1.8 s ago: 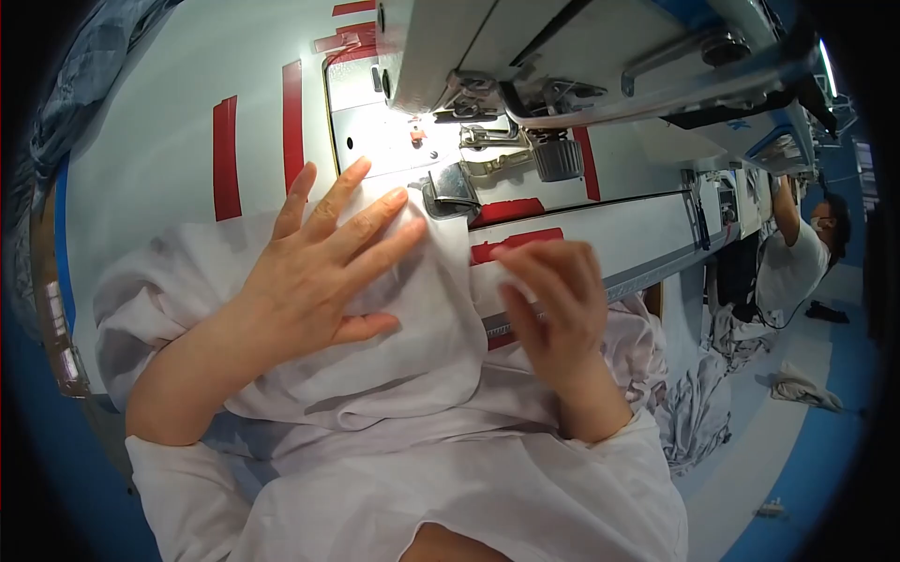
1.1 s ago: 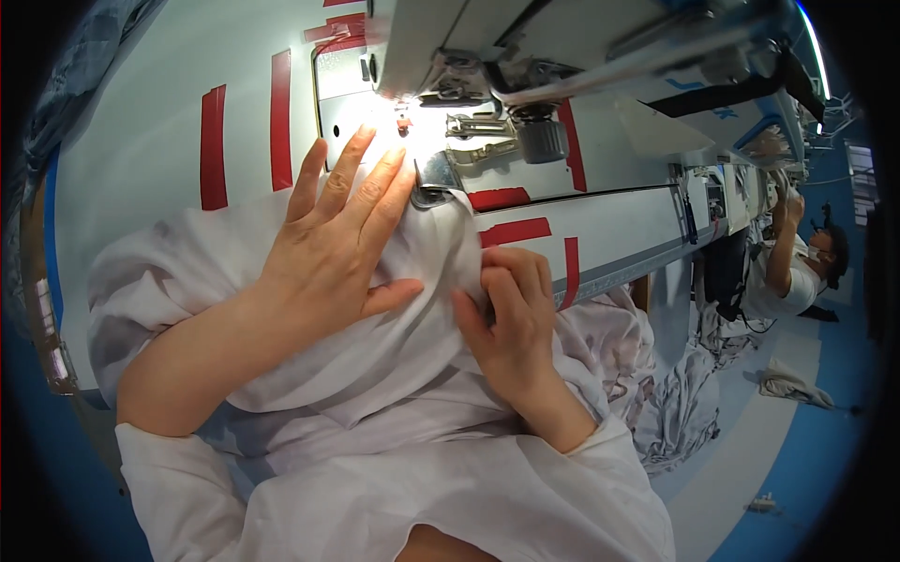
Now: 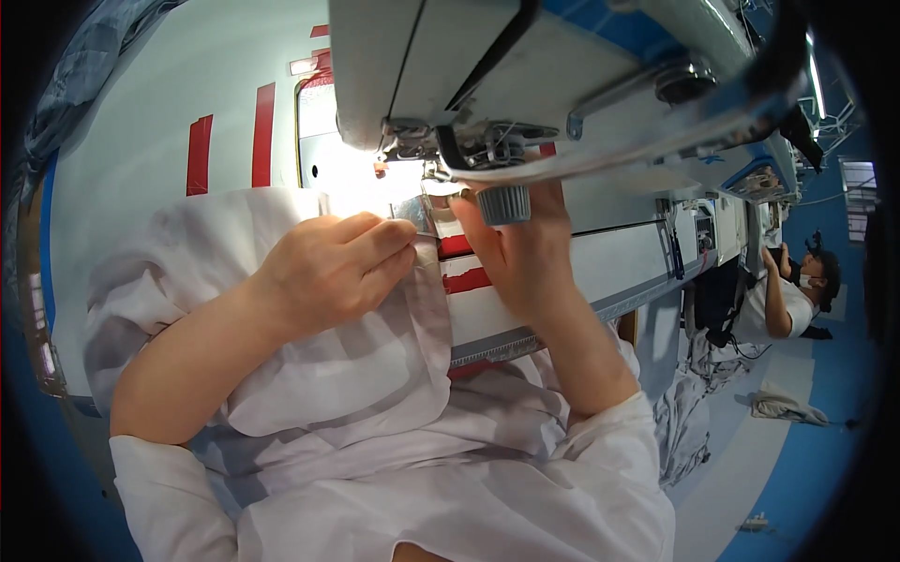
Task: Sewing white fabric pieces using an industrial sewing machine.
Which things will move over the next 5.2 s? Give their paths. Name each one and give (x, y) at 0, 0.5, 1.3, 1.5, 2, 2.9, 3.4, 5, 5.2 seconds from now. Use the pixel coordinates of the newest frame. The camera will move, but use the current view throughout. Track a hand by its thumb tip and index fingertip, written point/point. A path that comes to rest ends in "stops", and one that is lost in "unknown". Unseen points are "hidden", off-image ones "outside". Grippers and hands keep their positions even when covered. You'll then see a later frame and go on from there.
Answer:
white fabric with faint floral print: (330, 344) (329, 336) (320, 327) (321, 327) (327, 335) (346, 372) (336, 339) (342, 377) (359, 390)
left hand: (393, 257)/(401, 252) (385, 237)/(372, 244) (379, 229)/(374, 225) (373, 227)/(370, 221) (373, 226)/(370, 220) (440, 481)/(434, 479) (249, 218)/(232, 186) (306, 346)/(301, 290) (379, 410)/(365, 385)
right hand: (460, 210)/(463, 199) (443, 199)/(430, 188) (415, 180)/(406, 165) (407, 166)/(411, 155) (388, 426)/(388, 385) (450, 392)/(433, 391) (445, 401)/(436, 407) (446, 514)/(475, 508) (443, 509)/(450, 502)

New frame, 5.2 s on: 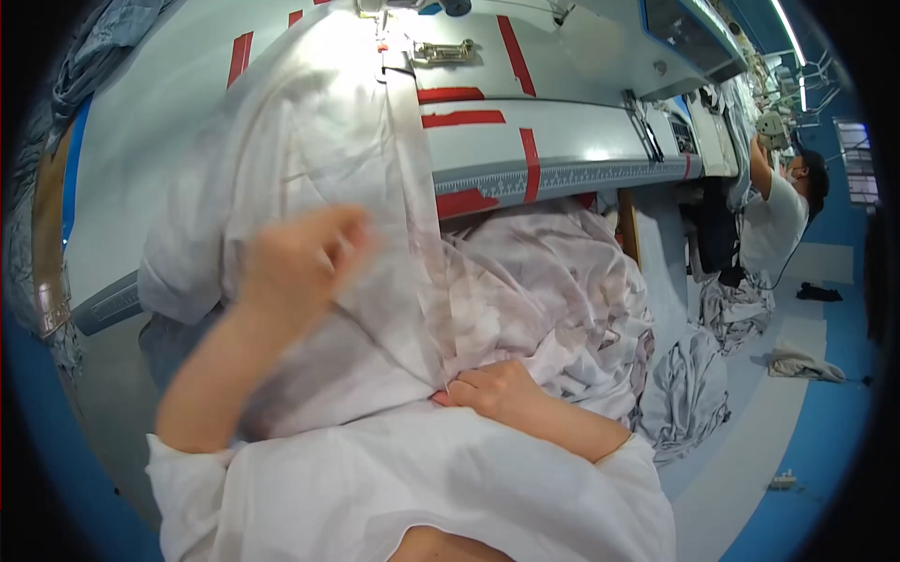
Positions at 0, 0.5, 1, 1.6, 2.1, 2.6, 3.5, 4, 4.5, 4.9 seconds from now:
white fabric with faint floral print: (352, 267) (332, 224) (340, 200) (316, 174) (313, 166) (321, 161) (319, 241) (301, 227) (353, 248) (344, 270)
dark blue thread snips: (647, 131) (647, 131) (647, 131) (647, 131) (647, 131) (647, 131) (647, 131) (647, 131) (638, 114) (553, 174)
left hand: (365, 245)/(352, 224) (437, 361)/(417, 357) (268, 137)/(231, 81) (253, 62)/(223, 28) outside (321, 1)/outside (436, 309)/(415, 322) (391, 222)/(402, 231) (332, 211)/(349, 222) (321, 210)/(342, 217)
right hand: (447, 406)/(454, 399) (423, 299)/(421, 299) (438, 337)/(457, 347) (436, 305)/(454, 317) (432, 329)/(457, 325) (450, 351)/(467, 337) (434, 238)/(451, 224) (403, 316)/(415, 309) (633, 117)/(643, 107) (569, 143)/(551, 144)

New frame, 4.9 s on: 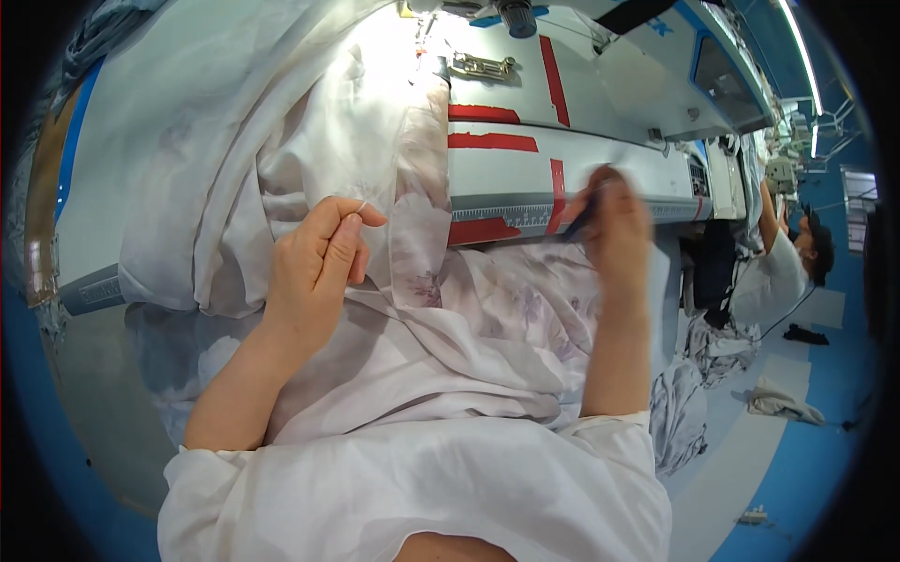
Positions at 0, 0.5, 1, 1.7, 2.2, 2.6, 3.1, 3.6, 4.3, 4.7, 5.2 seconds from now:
white fabric with faint floral print: (380, 267) (380, 267) (380, 267) (380, 267) (358, 290) (341, 267) (358, 243) (343, 204) (356, 213) (340, 251) (328, 260)
dark blue thread snips: (585, 212) (424, 216) (427, 199) (651, 153) (650, 173) stops
left hand: (351, 219)/(371, 229) (360, 224)/(374, 223) (365, 235)/(374, 233) (319, 300)/(321, 267) (246, 159)/(251, 150) (446, 362)/(440, 359) (268, 172)/(225, 107) (275, 75)/(238, 29) (280, 166)/(261, 104) (247, 278)/(261, 229) (476, 408)/(466, 404)
right hand: (606, 183)/(587, 181) (427, 166)/(394, 228) (429, 143)/(399, 201) (644, 139)/(657, 141) (462, 436)/(471, 414) (478, 372)/(484, 356) (455, 351)/(457, 360) (477, 352)/(478, 349) (453, 397)/(442, 375) (454, 423)/(466, 416) (462, 330)/(450, 325)

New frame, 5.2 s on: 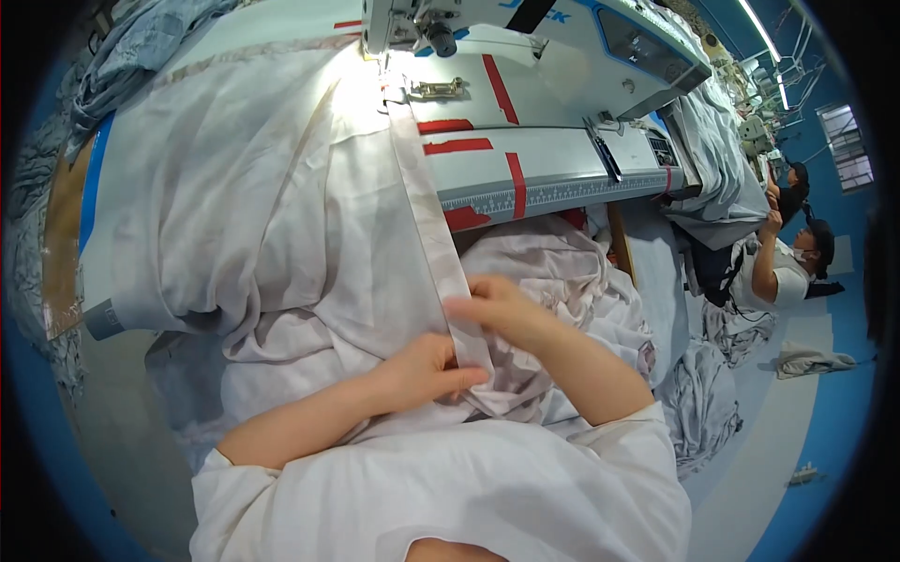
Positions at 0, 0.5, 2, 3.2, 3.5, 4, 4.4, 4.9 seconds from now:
white fabric with faint floral print: (330, 260) (343, 235) (333, 275) (335, 203) (320, 214) (350, 275) (351, 293) (361, 272)
left hand: (475, 378)/(467, 381) (236, 178)/(220, 165) (454, 347)/(435, 345) (248, 89)/(232, 91) (268, 76)/(244, 57) (257, 222)/(251, 178) (455, 342)/(443, 345) (341, 267)/(302, 213)
right hand: (450, 306)/(441, 307) (465, 355)/(466, 358) (465, 426)/(467, 403) (449, 333)/(469, 348) (463, 367)/(469, 369) (448, 418)/(467, 408) (482, 439)/(479, 427) (447, 332)/(447, 340)

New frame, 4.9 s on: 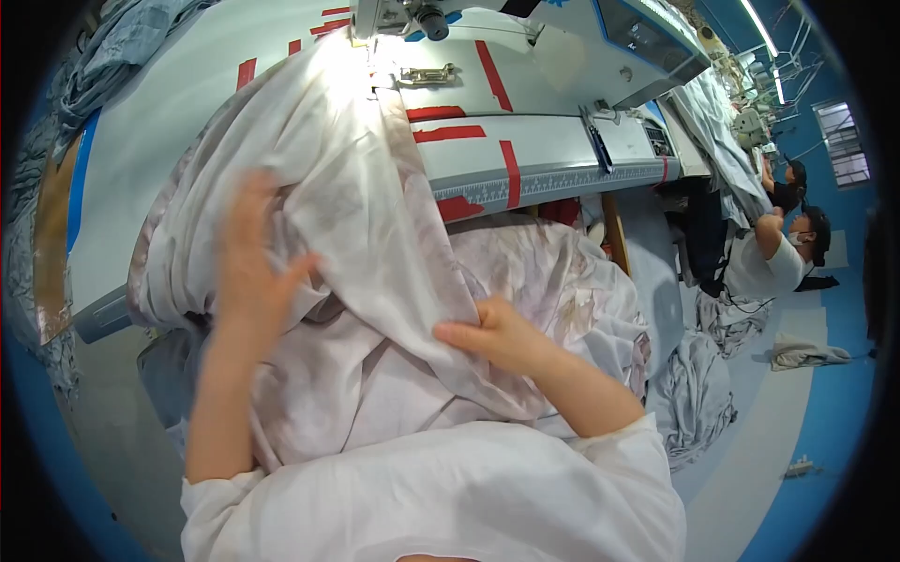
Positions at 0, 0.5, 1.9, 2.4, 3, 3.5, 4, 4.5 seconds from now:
white fabric with faint floral print: (345, 267) (325, 223) (332, 237) (340, 242) (314, 195) (283, 181) (313, 234) (314, 257)
left hand: (322, 263)/(280, 208) (236, 138)/(198, 97) (444, 299)/(425, 303) (262, 220)/(239, 189) (215, 113)/(209, 89) (212, 65)/(208, 54) (214, 240)/(218, 221) (425, 352)/(400, 352)
right hand: (437, 328)/(437, 336) (443, 345)/(446, 356) (444, 394)/(458, 379) (425, 300)/(428, 311) (429, 304)/(436, 319) (426, 301)/(436, 309) (443, 377)/(455, 368) (447, 339)/(454, 326)

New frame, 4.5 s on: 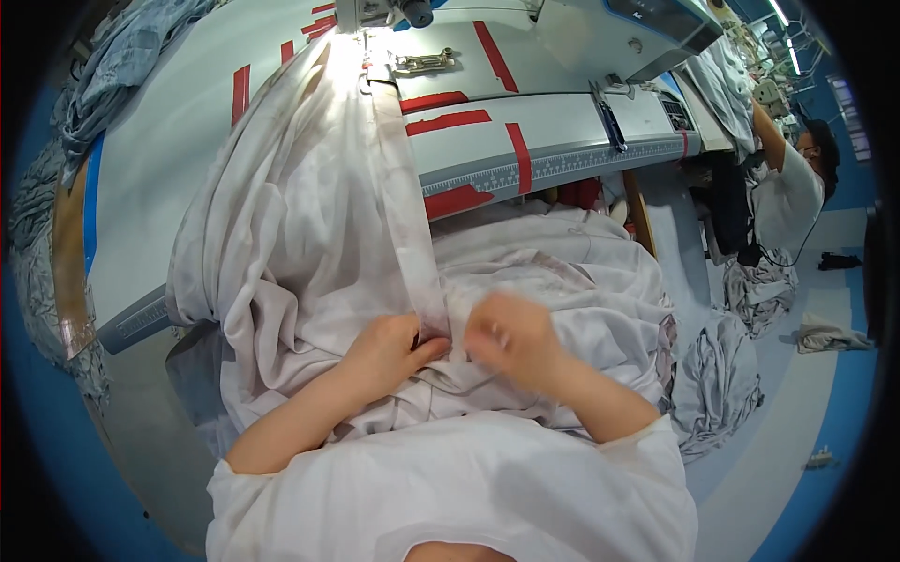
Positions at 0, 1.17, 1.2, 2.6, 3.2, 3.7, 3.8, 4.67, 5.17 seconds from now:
white fabric with faint floral print: (330, 253) (327, 190) (328, 187) (279, 187) (271, 182) (258, 165) (251, 156) (211, 255) (400, 429)
left hand: (445, 345)/(420, 344) (238, 108)/(220, 88) (238, 104)/(220, 84) (183, 127)/(172, 114) (188, 87)/(180, 78) (183, 70)/(173, 66) (182, 71)/(171, 69) (130, 317)/(116, 299) (371, 384)/(392, 372)
right hand: (465, 332)/(472, 318) (456, 308)/(457, 308) (455, 306)/(456, 306) (426, 182)/(438, 196) (435, 153)/(443, 166) (460, 142)/(457, 143) (462, 150)/(456, 145) (311, 303)/(282, 165) outside

